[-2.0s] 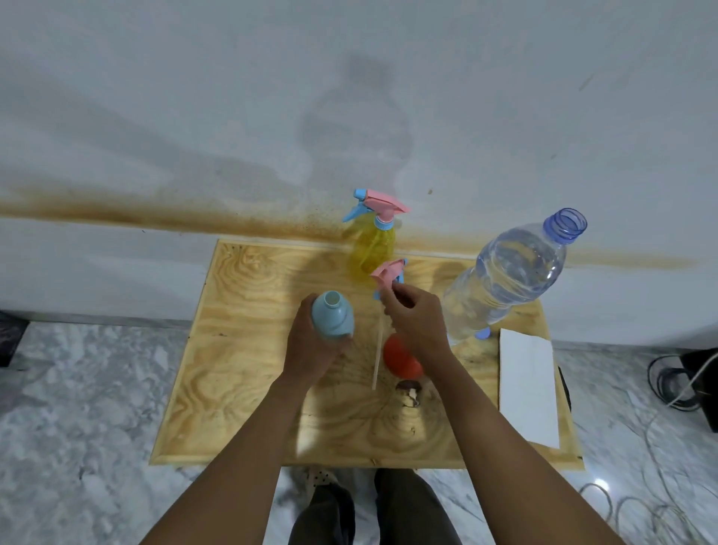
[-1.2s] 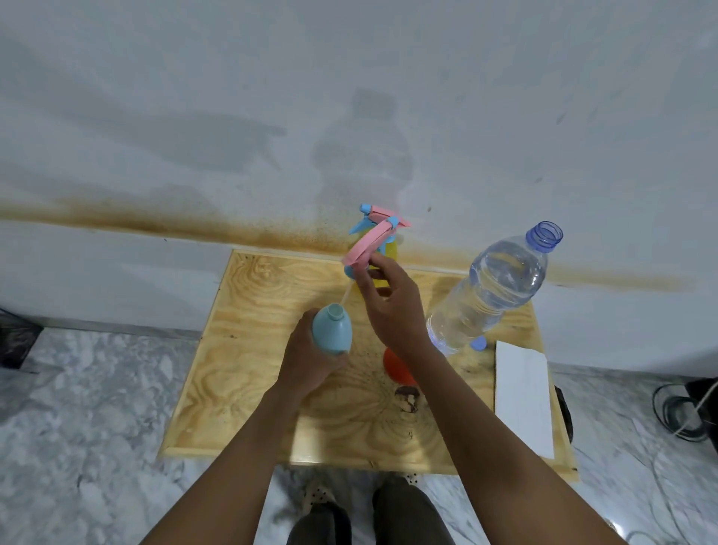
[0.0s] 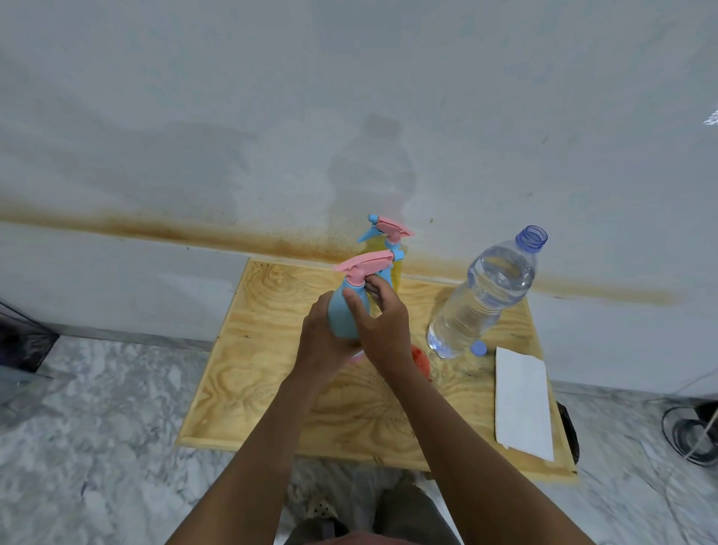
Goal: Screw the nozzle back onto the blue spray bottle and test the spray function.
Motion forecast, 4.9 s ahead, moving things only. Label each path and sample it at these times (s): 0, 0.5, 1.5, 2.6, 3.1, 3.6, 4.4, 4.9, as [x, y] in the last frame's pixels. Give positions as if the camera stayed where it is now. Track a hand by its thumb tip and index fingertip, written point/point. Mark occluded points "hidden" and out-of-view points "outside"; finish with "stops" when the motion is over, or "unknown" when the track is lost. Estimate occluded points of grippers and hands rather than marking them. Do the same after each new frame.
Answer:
light blue spray bottle with pink base: [346, 318] [347, 313] [352, 309] [353, 306] [356, 303] [357, 303] [358, 302] [363, 299]
pink and blue spray nozzle: [367, 264] [365, 255] [374, 244] [369, 239] [354, 232] [361, 229] [371, 226] [373, 223]
left hand: [374, 339]/[343, 299] [374, 336]/[344, 294] [374, 331]/[351, 285] [379, 319]/[359, 275] [383, 318]/[361, 273] [387, 317]/[360, 270] [385, 319]/[362, 269] [386, 312]/[363, 256]
right hand: [348, 291]/[356, 277] [355, 284]/[355, 269] [347, 271]/[358, 263] [348, 266]/[358, 243] [356, 263]/[352, 258] [352, 263]/[361, 254] [358, 266]/[363, 251] [365, 255]/[367, 241]

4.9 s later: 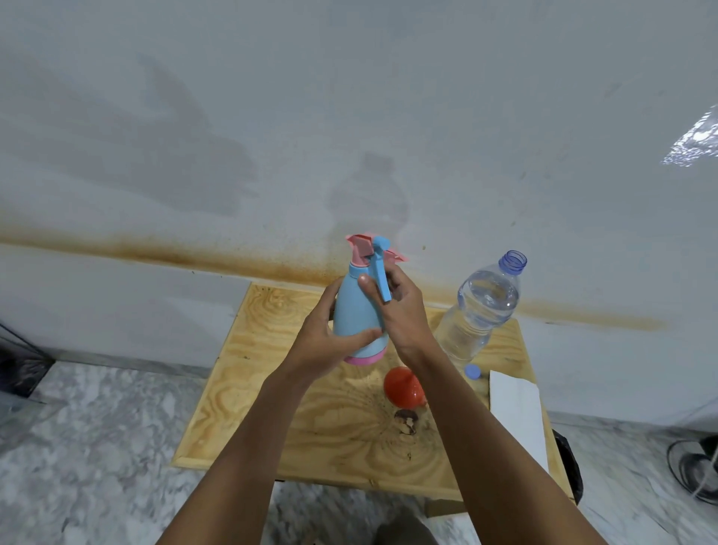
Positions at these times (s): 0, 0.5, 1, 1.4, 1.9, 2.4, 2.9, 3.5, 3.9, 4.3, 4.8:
light blue spray bottle with pink base: [359, 317] [362, 317] [364, 317] [364, 322] [363, 328] [390, 352] [400, 347] [387, 366] [378, 376] [384, 387] [412, 428]
pink and blue spray nozzle: [368, 247] [366, 244] [363, 239] [363, 244] [364, 246] [390, 262] [419, 260] [389, 283] [385, 295] [389, 307] [383, 349]
left hand: [380, 329]/[359, 277] [379, 326]/[361, 280] [383, 324]/[362, 270] [383, 328]/[364, 275] [383, 333]/[366, 280] [399, 365]/[393, 317] [421, 362]/[391, 315] [397, 380]/[385, 346] [383, 391]/[379, 359] [388, 402]/[382, 373] [339, 420]/[311, 374]
right hand: [361, 276]/[363, 264] [370, 266]/[357, 260] [367, 265]/[364, 276] [365, 268]/[358, 280] [364, 273]/[365, 277] [374, 285]/[378, 298] [402, 272]/[393, 274] [372, 306]/[370, 302] [368, 310]/[364, 328] [376, 325]/[371, 348] [380, 365]/[365, 355]

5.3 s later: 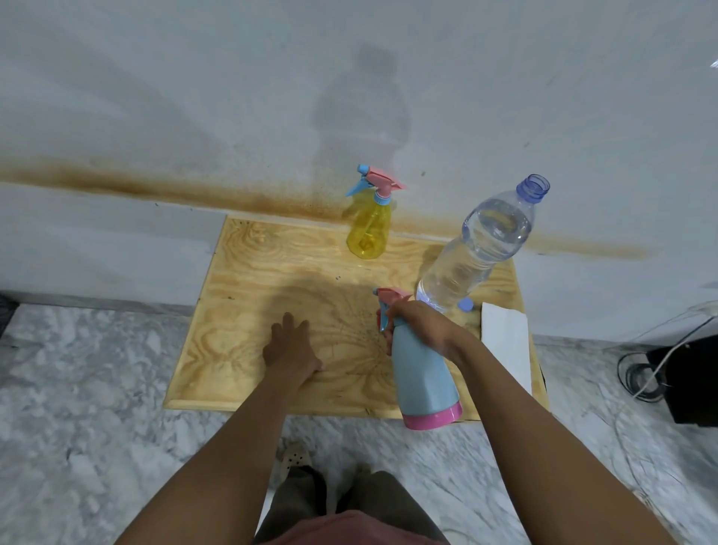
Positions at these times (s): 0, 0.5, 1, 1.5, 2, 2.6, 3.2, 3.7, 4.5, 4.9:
light blue spray bottle with pink base: [423, 374] [424, 379] [426, 378] [421, 383] [410, 378] [378, 327] [360, 303] [324, 256] [313, 222] [312, 220]
pink and blue spray nozzle: [390, 297] [394, 300] [397, 298] [396, 301] [400, 297] [405, 248] [366, 234] [331, 203] [312, 180] [310, 178]
left hand: [324, 365]/[304, 320] [324, 366]/[306, 322] [323, 366]/[306, 323] [324, 366]/[306, 324] [343, 344]/[319, 321] [396, 336]/[384, 301] [378, 315]/[354, 273] [341, 270]/[316, 238] [328, 235]/[313, 214] [327, 236]/[306, 211]
right hand: [385, 314]/[377, 319] [385, 303]/[376, 313] [386, 296]/[385, 329] [385, 295]/[384, 329] [388, 288]/[376, 318] [385, 259]/[381, 273] [359, 259]/[363, 246] [333, 236]/[338, 226] [317, 212]/[328, 202] [321, 220]/[327, 206]

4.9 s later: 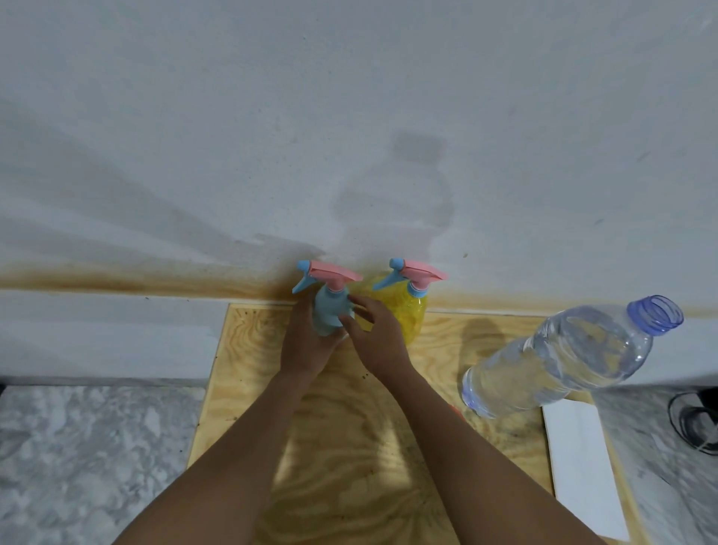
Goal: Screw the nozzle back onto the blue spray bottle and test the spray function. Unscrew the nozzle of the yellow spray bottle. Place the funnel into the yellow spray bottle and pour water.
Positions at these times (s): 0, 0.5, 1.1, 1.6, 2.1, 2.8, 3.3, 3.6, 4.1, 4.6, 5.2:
translucent yellow spray bottle: [406, 312] [406, 312] [404, 311] [398, 395] [383, 428] [379, 440] [369, 433] [367, 436] [367, 447] [354, 443] [344, 437]
pink and blue spray nozzle: [417, 272] [417, 272] [417, 271] [421, 350] [399, 382] [413, 375] [394, 376] [386, 369] [371, 376] [517, 296] [420, 361]
left hand: [350, 329]/[323, 297] [397, 367]/[375, 338] [436, 316]/[403, 295] [442, 416]/[398, 364] [414, 449]/[378, 391] [418, 457]/[398, 422] [407, 453]/[379, 403] [409, 454]/[367, 392] [418, 471]/[367, 400] [384, 462]/[342, 412] [374, 457]/[332, 410]
right hand: [343, 316]/[349, 296] [424, 314]/[435, 301] [409, 290]/[417, 276] [401, 369]/[417, 345] [386, 402]/[386, 372] [386, 395]/[380, 378] [378, 399]/[393, 366] [366, 405]/[388, 361] [371, 402]/[387, 361] [482, 322]/[485, 291] [426, 379]/[425, 371]

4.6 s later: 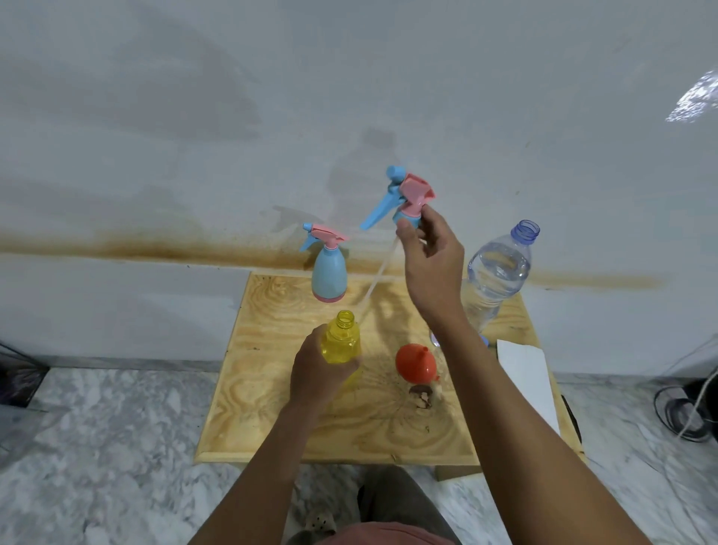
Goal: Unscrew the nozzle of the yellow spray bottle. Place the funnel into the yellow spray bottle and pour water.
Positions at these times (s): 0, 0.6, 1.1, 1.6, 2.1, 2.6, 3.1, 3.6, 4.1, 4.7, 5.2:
translucent yellow spray bottle: [341, 343] [335, 345] [337, 350] [337, 350] [345, 353] [346, 352] [347, 362] [347, 362] [347, 362] [347, 362] [341, 362]
pink and blue spray nozzle: [411, 192] [385, 283] [371, 328] [375, 328] [380, 335] stops
red plastic funnel: [416, 363] [416, 363] [416, 363] [416, 363] [415, 362] [415, 363] [393, 323] [353, 317] [355, 306] [351, 318] [348, 320]
left hand: [362, 355]/[333, 326] [356, 360]/[326, 331] [359, 365]/[329, 337] [360, 365]/[332, 337] [367, 367]/[335, 338] [368, 368]/[337, 338] [363, 346]/[333, 308] [334, 305]/[331, 323] [332, 297]/[340, 321] [324, 303]/[335, 333] [357, 360]/[330, 333]
right hand: [404, 220]/[406, 205] [393, 303]/[394, 300] [376, 340]/[378, 339] [384, 341]/[389, 334] [420, 362]/[439, 352] [422, 351]/[427, 348] [405, 302]/[403, 303] [380, 284]/[370, 293] [378, 302]/[378, 313] [376, 316]/[371, 310] [373, 316]/[371, 311]

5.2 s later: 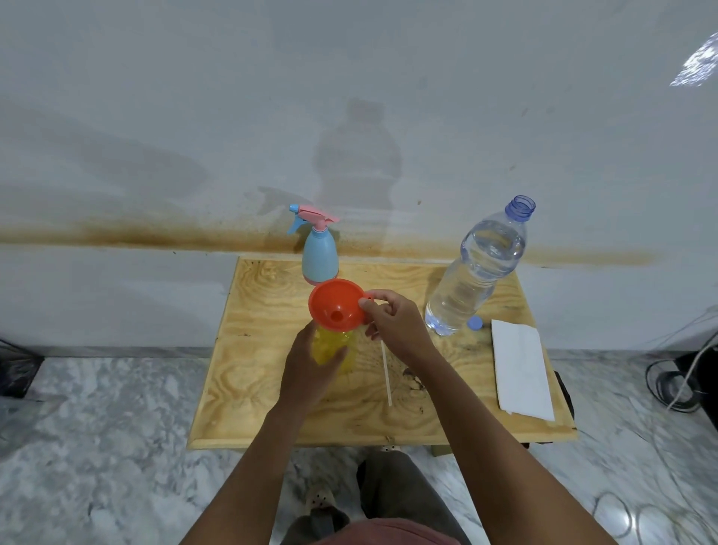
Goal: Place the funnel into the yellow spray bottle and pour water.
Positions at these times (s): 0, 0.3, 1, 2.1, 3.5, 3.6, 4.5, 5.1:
translucent yellow spray bottle: [332, 347] [337, 345] [344, 341] [365, 342] [358, 338] stops
red plastic funnel: [338, 305] [345, 302] [356, 301] stops
large clear plastic water bottle: [480, 265] [480, 265] [480, 265] [485, 268] [472, 362] [472, 363] [485, 369] [491, 371]
left hand: [348, 345]/[321, 318] [354, 340]/[330, 315] [366, 338]/[338, 314] [373, 340]/[345, 312] [375, 339]/[353, 313] stops
right hand: [363, 300]/[361, 295] [370, 297]/[370, 291] [467, 293]/[510, 284] [459, 271]/[480, 249] [433, 349]/[417, 306] [432, 351]/[417, 309] [442, 355]/[432, 332] [447, 354]/[435, 334]

